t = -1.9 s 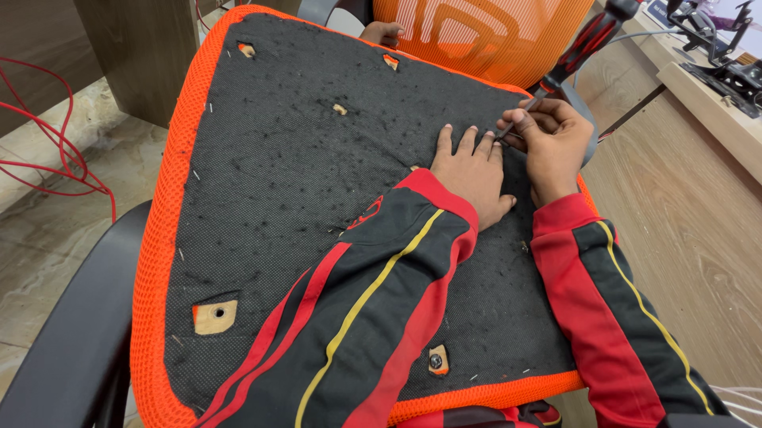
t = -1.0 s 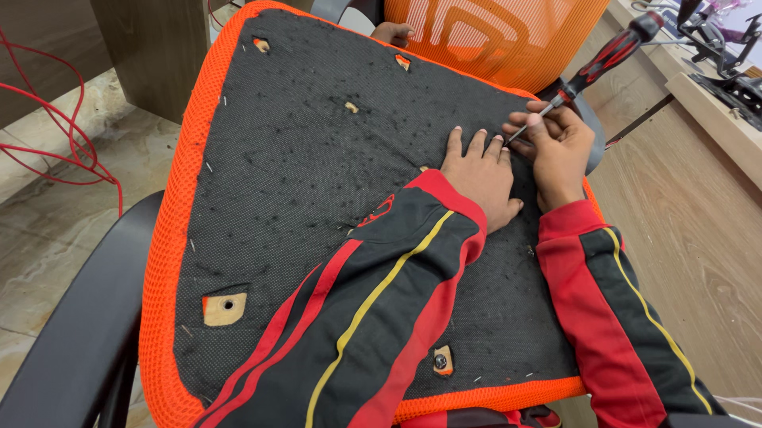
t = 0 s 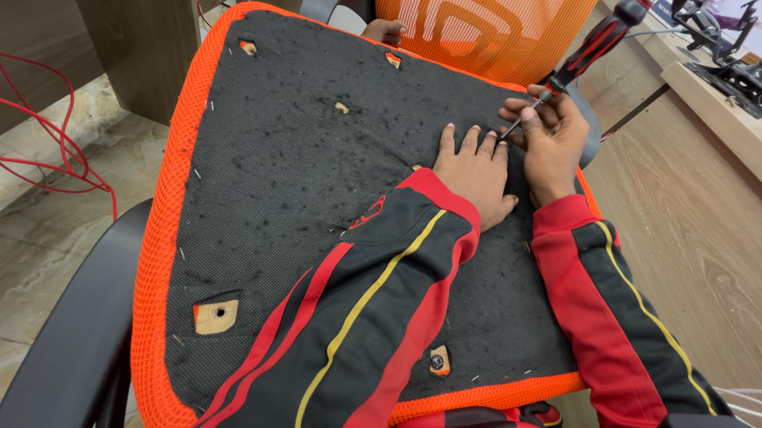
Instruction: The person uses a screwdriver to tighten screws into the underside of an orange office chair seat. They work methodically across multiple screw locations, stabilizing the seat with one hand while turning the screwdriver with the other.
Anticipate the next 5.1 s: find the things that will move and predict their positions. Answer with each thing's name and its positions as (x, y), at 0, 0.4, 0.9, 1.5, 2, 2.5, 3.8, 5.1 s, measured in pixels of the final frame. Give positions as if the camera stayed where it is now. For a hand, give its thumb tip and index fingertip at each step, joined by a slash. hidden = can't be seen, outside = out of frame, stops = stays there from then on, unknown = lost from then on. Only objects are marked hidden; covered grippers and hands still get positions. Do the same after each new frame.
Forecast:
red and black screwdriver: (571, 68) (575, 68) (572, 70) (574, 64) (574, 62) (573, 66) (576, 72) (580, 103)
orange chair seat with black underside: (352, 207) (352, 208) (353, 206) (354, 205) (353, 205) (352, 205) (351, 206) (366, 222)
left hand: (511, 200)/(499, 139) (511, 201)/(497, 142) (512, 201)/(497, 142) (518, 204)/(499, 136) (517, 203)/(498, 138) (516, 204)/(497, 140) (507, 186)/(496, 154) (442, 282)/(472, 240)
right hand: (525, 109)/(532, 91) (519, 109)/(533, 108) (520, 113)/(519, 111) (550, 92)/(556, 66) (557, 84)/(545, 82) (573, 79)/(560, 56) (528, 109)/(520, 107) (548, 108)/(536, 110)

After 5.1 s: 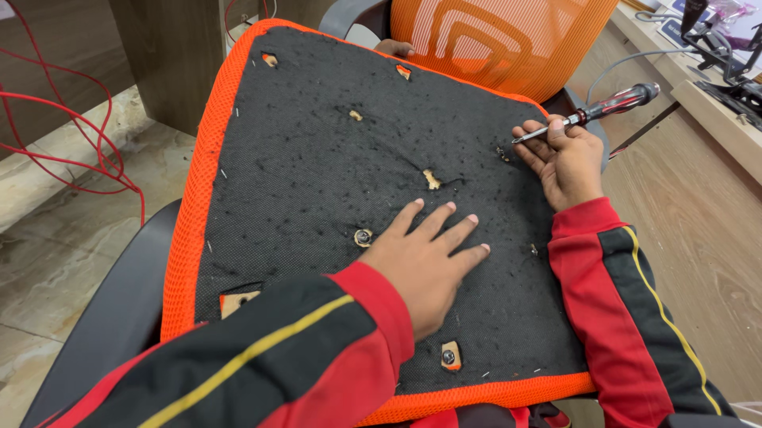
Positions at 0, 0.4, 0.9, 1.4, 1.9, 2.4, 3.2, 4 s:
red and black screwdriver: (591, 113) (586, 117) (582, 123) (580, 126) (580, 129) (577, 127) (416, 77) (392, 59)
orange chair seat with black underside: (383, 210) (383, 210) (383, 210) (383, 210) (383, 210) (383, 210) (372, 253) (376, 249)
left hand: (455, 286)/(484, 246) (436, 200)/(463, 179) (412, 133)/(407, 106) (364, 170)/(377, 141) (366, 126)/(359, 115) (350, 138)/(365, 85) (327, 143)/(339, 101) (340, 142)/(339, 82)
right hand: (559, 119)/(547, 120) (555, 122)/(544, 125) (552, 128)/(541, 130) (549, 135)/(537, 135) (550, 135)/(535, 140) (542, 135)/(530, 139) (374, 118)/(373, 106) (368, 106)/(363, 79)

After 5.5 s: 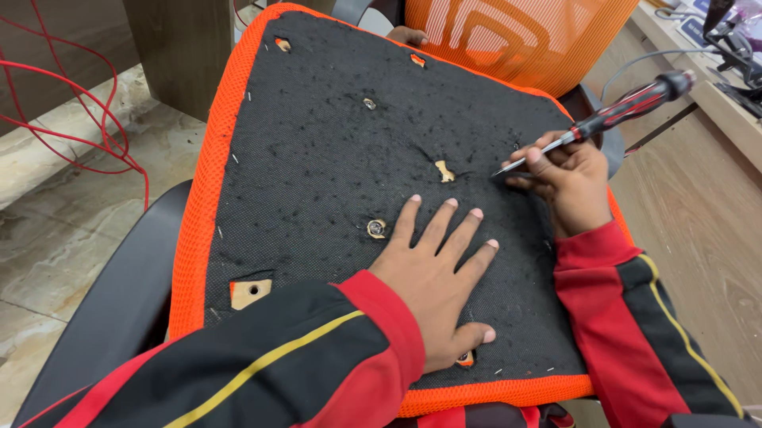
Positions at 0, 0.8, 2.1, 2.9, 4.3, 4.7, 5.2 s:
red and black screwdriver: (592, 125) (580, 128) (586, 94) (553, 258) (556, 296) (552, 283) (550, 298)
orange chair seat with black underside: (396, 204) (399, 203) (415, 189) (417, 209) stops
left hand: (488, 332)/(492, 236) (470, 365)/(506, 314) (422, 195)/(449, 162) (441, 343)/(424, 237) (447, 388)/(432, 355) (444, 388)/(433, 358) (444, 388)/(431, 361)
right hand: (532, 150)/(537, 144) (519, 158)/(522, 154) (518, 139)/(529, 131) (480, 316)/(489, 301) (469, 349)/(482, 326) (479, 346)/(482, 326) (476, 354)/(480, 329)

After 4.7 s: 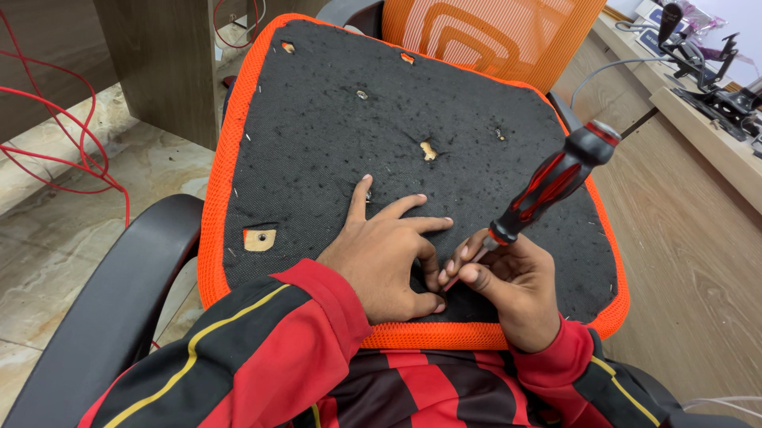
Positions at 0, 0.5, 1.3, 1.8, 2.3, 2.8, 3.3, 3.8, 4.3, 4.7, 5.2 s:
red and black screwdriver: (522, 212) (520, 226) (548, 211) (517, 218) (526, 213) (515, 204) (517, 208) (513, 210) (501, 219) (505, 216) (498, 205)
left hand: (436, 311)/(425, 290) (435, 311)/(424, 291) (440, 309)/(431, 293) (437, 309)/(429, 292) (416, 349)/(432, 260) (413, 337)/(429, 269) (433, 300)/(418, 285) stops
right hand: (464, 270)/(466, 257) (462, 279)/(464, 260) (482, 258)/(482, 241) (462, 277)/(469, 256) (469, 267)/(473, 252) (461, 253)/(466, 241) (456, 258)/(461, 247) (452, 263)/(456, 249) (452, 269)/(443, 261) (442, 272)/(446, 254) (448, 270)/(445, 250)

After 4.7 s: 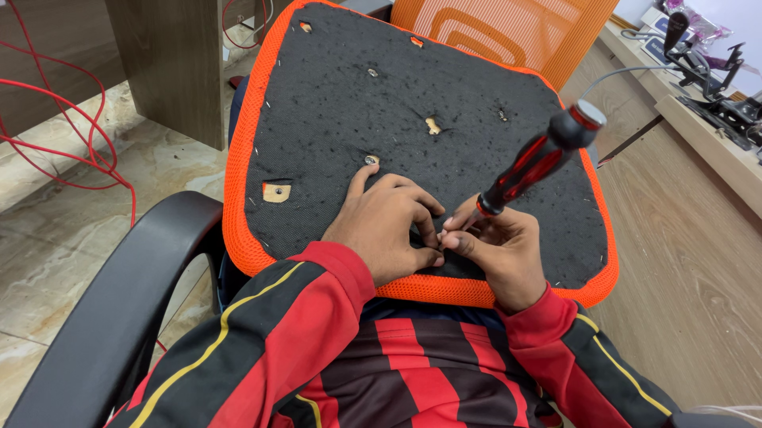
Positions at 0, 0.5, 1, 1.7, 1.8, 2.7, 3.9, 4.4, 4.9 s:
red and black screwdriver: (510, 184) (503, 172) (502, 170) (502, 183) (496, 184) (500, 176) (495, 188) (504, 181) (511, 181)

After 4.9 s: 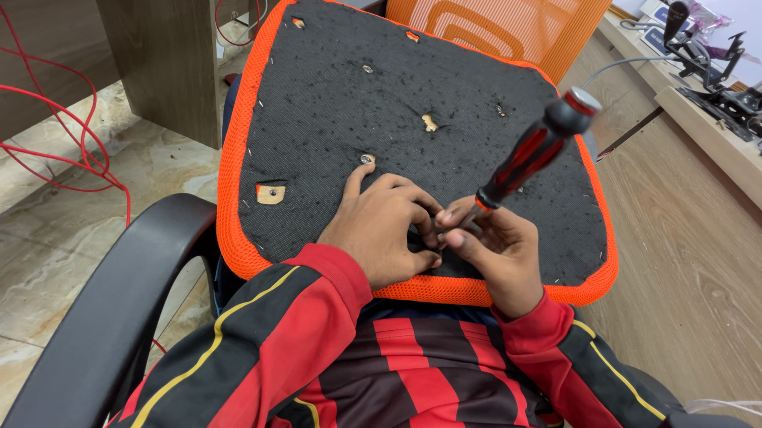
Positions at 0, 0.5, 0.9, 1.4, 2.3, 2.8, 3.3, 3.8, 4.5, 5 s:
red and black screwdriver: (510, 176) (517, 172) (519, 174) (525, 172) (530, 170) (533, 166) (537, 166) (526, 160) (540, 167) (546, 173)
left hand: (434, 263)/(427, 249) (434, 263)/(428, 247) (435, 265)/(429, 245) (435, 264)/(431, 244) (434, 261)/(428, 251) (442, 262)/(433, 228) (449, 259)/(437, 213) (449, 258)/(438, 217) (451, 257)/(436, 217) (446, 214)/(430, 204)
right hand: (453, 238)/(452, 221) (461, 229)/(457, 219) (464, 229)/(460, 216) (468, 224)/(463, 212) (471, 223)/(466, 210) (477, 219)/(472, 207) (479, 217)/(475, 204) (474, 213)/(469, 203) (479, 216)/(477, 205) (510, 197)/(504, 190)

